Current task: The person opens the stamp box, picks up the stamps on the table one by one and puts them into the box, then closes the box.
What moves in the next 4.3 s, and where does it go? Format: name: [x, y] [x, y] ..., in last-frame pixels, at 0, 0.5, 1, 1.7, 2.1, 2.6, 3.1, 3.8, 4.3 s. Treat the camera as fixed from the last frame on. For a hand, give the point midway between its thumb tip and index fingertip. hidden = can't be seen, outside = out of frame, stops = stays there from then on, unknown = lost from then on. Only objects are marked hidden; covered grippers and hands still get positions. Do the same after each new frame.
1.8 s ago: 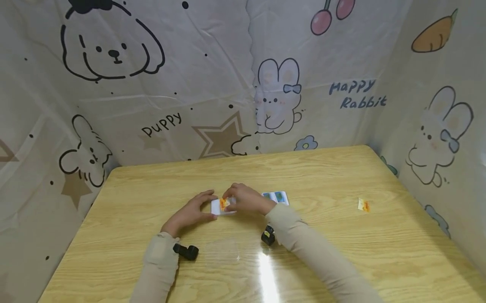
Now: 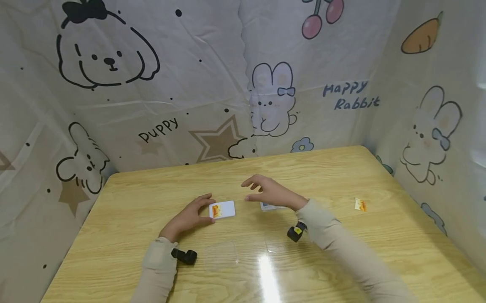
right hand: [243, 190] [296, 180] [333, 187] [354, 201] [356, 205] [352, 206] stops

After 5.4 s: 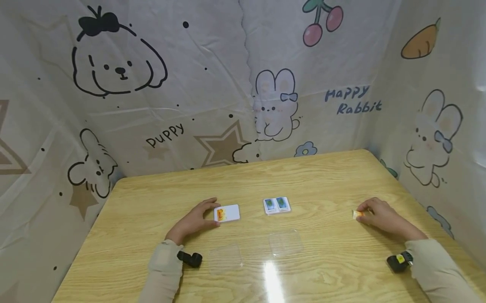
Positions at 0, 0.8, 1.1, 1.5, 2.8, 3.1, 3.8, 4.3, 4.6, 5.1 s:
orange and yellow stamp: [358, 215] [329, 203] [304, 199] [273, 199] [234, 211] stops
right hand: [353, 213] [324, 202] [301, 199] [270, 199] [234, 211] [234, 211] [234, 210] [232, 230] [234, 245] [232, 251]

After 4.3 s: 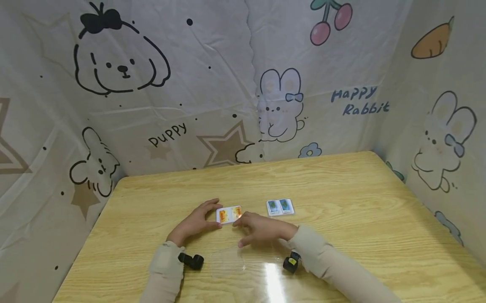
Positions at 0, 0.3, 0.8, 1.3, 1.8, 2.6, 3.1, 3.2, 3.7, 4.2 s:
clear plastic lid: [228, 260] [228, 260] [228, 260] [229, 259] [231, 233] [231, 214] stops
right hand: [235, 232] [237, 247] [234, 254] [238, 250] [239, 226] [239, 210] stops

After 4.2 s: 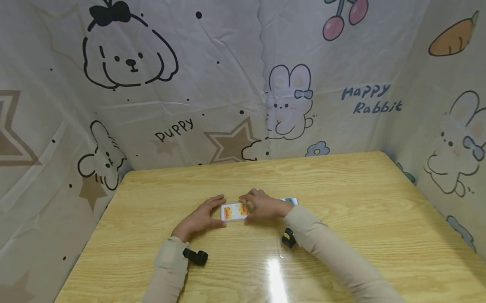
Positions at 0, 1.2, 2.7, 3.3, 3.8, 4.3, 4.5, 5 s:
clear plastic lid: hidden [295, 247] [287, 225] [286, 206] stops
left hand: [227, 209] [269, 197] [274, 206] unknown
right hand: [241, 207] [289, 232] [291, 220] [288, 204] stops

